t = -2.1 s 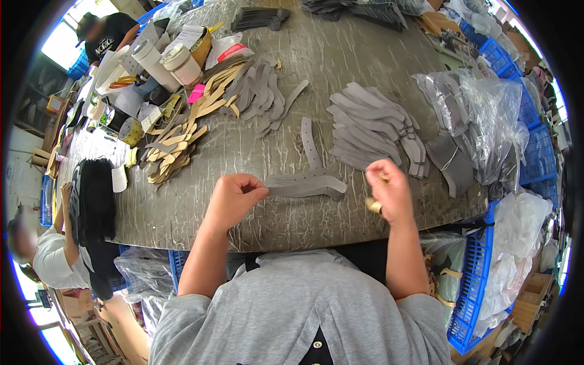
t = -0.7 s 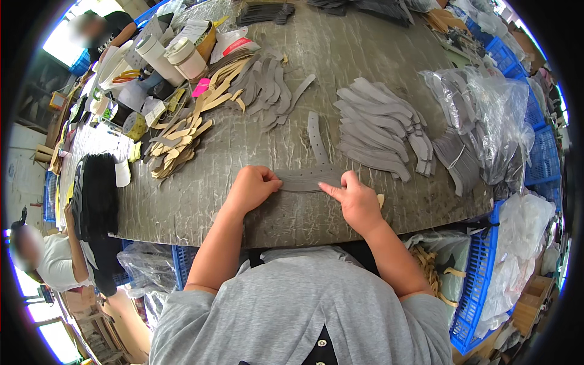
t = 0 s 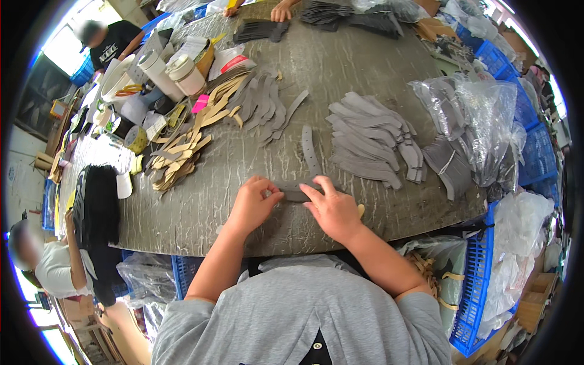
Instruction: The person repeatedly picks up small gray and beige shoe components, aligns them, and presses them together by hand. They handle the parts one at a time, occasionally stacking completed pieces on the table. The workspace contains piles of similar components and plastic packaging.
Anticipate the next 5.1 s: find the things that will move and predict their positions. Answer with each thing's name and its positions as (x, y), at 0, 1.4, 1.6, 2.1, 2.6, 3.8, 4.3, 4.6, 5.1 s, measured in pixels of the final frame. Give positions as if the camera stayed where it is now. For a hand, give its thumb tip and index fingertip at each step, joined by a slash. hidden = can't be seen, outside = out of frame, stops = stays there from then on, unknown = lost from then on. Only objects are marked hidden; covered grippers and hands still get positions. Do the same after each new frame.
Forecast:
gray curved strip: (297, 195) (370, 172) (370, 172) (370, 172) (370, 172) hidden hidden hidden hidden
gray curved strip: hidden (301, 200) (298, 205) (290, 217) hidden (321, 191) (309, 193) stops
gray perforated shoe piece: (295, 189) (370, 172) (370, 172) (370, 172) (370, 172) hidden hidden hidden hidden
beige backing paper strip: (360, 211) (316, 236) (316, 213) (315, 238) (317, 215) (356, 209) (362, 225) (352, 221) (353, 222)
beige backing paper strip: hidden hidden hidden (291, 239) hidden (367, 193) (362, 225) (352, 221) (353, 222)
left hand: (278, 193)/(273, 192) (294, 213)/(316, 171) (309, 239)/(313, 168) (273, 188)/(301, 165) (320, 265)/(321, 176) (278, 197)/(274, 195) (271, 195)/(268, 194) (274, 191)/(271, 191) (277, 192)/(273, 190)
right hand: (308, 203)/(304, 192) (295, 215)/(294, 217) (296, 215)/(293, 215) (298, 214)/(295, 215) (300, 220)/(296, 217) (383, 169)/(382, 175) (342, 190)/(351, 191) (335, 193)/(343, 190) (336, 193)/(343, 190)

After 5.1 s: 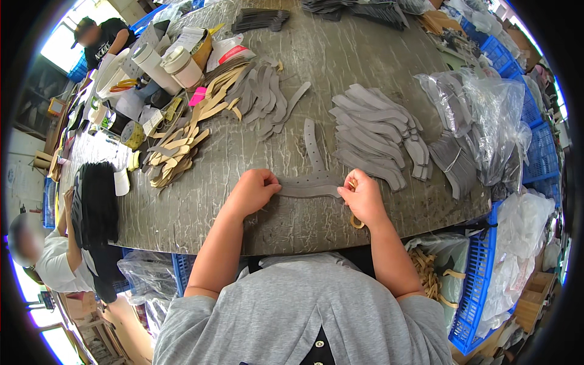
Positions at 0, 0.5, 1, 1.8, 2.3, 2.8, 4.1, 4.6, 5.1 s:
gray curved strip: (309, 191) (310, 191) (311, 191) (311, 190) (311, 190) (302, 190) (370, 176) stops
gray perforated shoe piece: (308, 181) (308, 181) (308, 181) (308, 181) (308, 181) (304, 182) (370, 176) stops
beige backing paper strip: (356, 220) (359, 219) (365, 221) (365, 216) (363, 218) (376, 203) (311, 211) (314, 211) (318, 212)
beige backing paper strip: (356, 220) (359, 219) (365, 221) (365, 216) (363, 218) (376, 203) hidden hidden hidden
left hand: (278, 188)/(274, 187) (278, 188)/(274, 187) (279, 187)/(276, 187) (279, 187)/(275, 188) (279, 187)/(276, 188) (279, 187)/(275, 187) (333, 244)/(315, 164) (297, 231)/(312, 161) (317, 268)/(318, 164)
right hand: (338, 190)/(346, 187) (339, 189)/(348, 187) (340, 191)/(347, 186) (342, 191)/(349, 185) (343, 192)/(349, 186) (333, 203)/(313, 191) (298, 221)/(298, 209) (297, 212)/(293, 211) (303, 214)/(299, 211)

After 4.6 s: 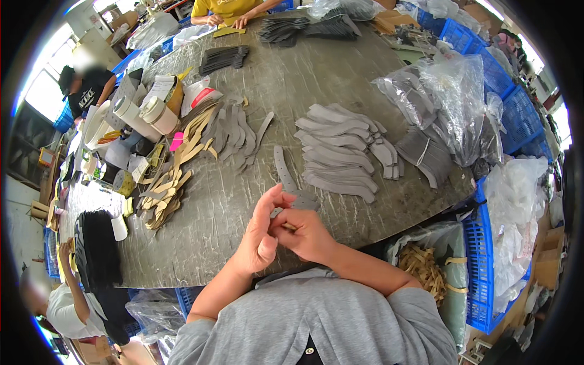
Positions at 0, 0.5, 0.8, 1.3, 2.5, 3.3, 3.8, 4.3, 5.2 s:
gray curved strip: hidden hidden (278, 215) (278, 219) (284, 211) (288, 208) (288, 208) (281, 208) (278, 211)
gray perforated shoe piece: (304, 201) (304, 201) (304, 201) (304, 201) (304, 201) (304, 201) (304, 201) (275, 204) (275, 210)
beige backing paper strip: (291, 229) (293, 229) (313, 260) (312, 262) hidden hidden hidden hidden hidden
left hand: (269, 246)/(279, 184) (296, 277)/(282, 185) (273, 275)/(274, 184) (255, 266)/(277, 188) (247, 219)/(243, 220) (258, 211)/(255, 212) (259, 211)/(256, 212) (259, 210)/(256, 212) (263, 210)/(262, 209)
right hand: (275, 231)/(272, 232) (280, 232)/(277, 230) (275, 235)/(274, 235) (276, 236)/(273, 237) (412, 243)/(417, 243) (316, 200)/(318, 194) (316, 201)/(319, 197) (310, 213)/(294, 203) (292, 209)/(290, 205)

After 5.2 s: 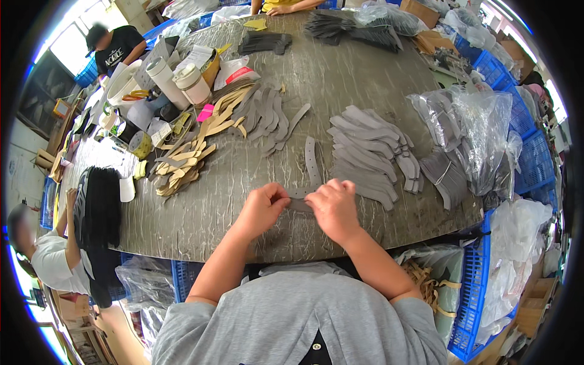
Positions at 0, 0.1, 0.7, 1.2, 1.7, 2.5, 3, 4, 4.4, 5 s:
gray curved strip: (299, 202) (351, 187) (366, 195) stops
gray curved strip: hidden hidden hidden hidden (290, 219) (242, 180) (266, 192) (306, 210) (298, 212) (299, 213)
gray perforated shoe piece: (299, 200) (351, 186) (365, 194) (365, 194) (365, 194) (365, 194) (365, 194) (365, 194) hidden hidden
beige backing paper strip: hidden hidden hidden hidden (291, 221) (348, 194) hidden hidden hidden hidden
left hand: (285, 198)/(283, 197) (280, 193)/(278, 189) (309, 245)/(295, 183) (318, 263)/(306, 181) (281, 227)/(303, 180) (225, 181)/(223, 177) (207, 177)/(207, 177) (270, 206)/(268, 204) (264, 212)/(262, 209) (269, 212)/(267, 210)
right hand: (313, 203)/(313, 198) (337, 191)/(337, 186) (289, 226)/(287, 221) (293, 227)/(292, 226) (290, 227)/(290, 227) (384, 175)/(386, 174) outside (395, 257)/(399, 256) (328, 209)/(332, 206) (328, 210)/(333, 205)

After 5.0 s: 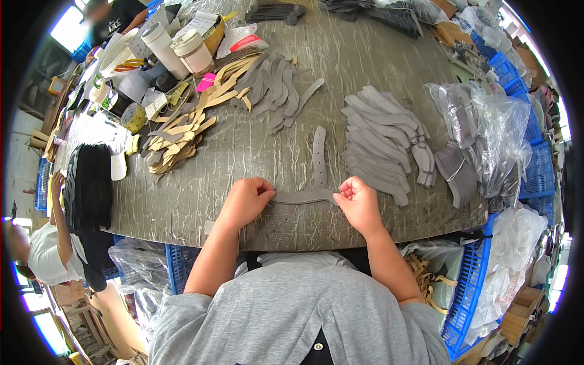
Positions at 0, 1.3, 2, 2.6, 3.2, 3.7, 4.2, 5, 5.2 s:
gray curved strip: (304, 196) (295, 200) (378, 188) (378, 188) (378, 188) (378, 188) hidden hidden hidden
gray curved strip: (210, 228) hidden hidden hidden (311, 201) (305, 201) (304, 199) (303, 199) (297, 202)
gray perforated shoe piece: (319, 157) (319, 157) (287, 190) (305, 203) (305, 203) (305, 203) (305, 203) (305, 203) (297, 202)
gray perforated shoe piece: (304, 199) (296, 200) (378, 188) (378, 188) (378, 188) (378, 188) hidden hidden hidden
left hand: (272, 194)/(269, 191) (276, 193)/(275, 191) (273, 179)/(274, 169) (333, 259)/(328, 176) (298, 200)/(297, 197) (265, 206)/(262, 204) (270, 202)/(266, 202) stops
right hand: (335, 195)/(341, 190) (313, 207)/(305, 192) (307, 192)/(307, 187) (300, 219)/(298, 216) (355, 191)/(356, 194) (408, 238)/(415, 238) (333, 191)/(338, 182) (334, 192)/(340, 184) (320, 206)/(313, 195)

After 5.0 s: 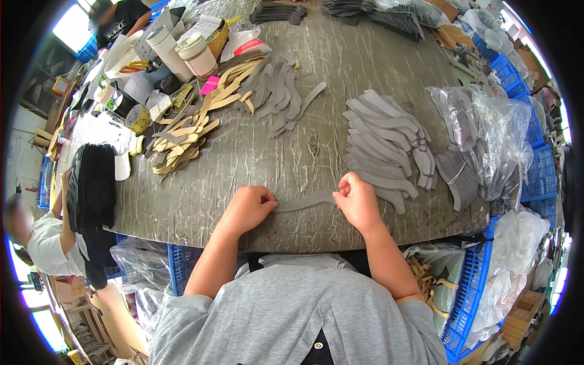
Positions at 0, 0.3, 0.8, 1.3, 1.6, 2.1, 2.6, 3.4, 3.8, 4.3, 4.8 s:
gray curved strip: (305, 202) (299, 205) (301, 206) (354, 195) (371, 183) hidden hidden hidden hidden hidden hidden
gray perforated shoe piece: (305, 203) (299, 205) (301, 206) (353, 194) (370, 183) hidden hidden hidden hidden hidden hidden
stack of gray shoe pieces: (380, 171) (380, 171) (380, 171) (380, 171) (384, 170) (381, 169) (381, 180) (373, 193) (360, 198) (365, 200) (355, 198)
left hand: (273, 204)/(270, 203) (274, 206)/(271, 202) (281, 208)/(272, 200) (295, 175)/(290, 155) (357, 186)/(369, 149) (358, 180)/(366, 145) (361, 188)/(366, 158) (359, 191)/(352, 178) (350, 153)/(339, 148) (355, 197)/(358, 184) (336, 185)/(335, 175)
right hand: (336, 195)/(342, 187) (322, 209)/(315, 198) (320, 219)/(313, 205) (349, 200)/(352, 197) (376, 187)/(392, 171) (437, 247)/(449, 251) unknown

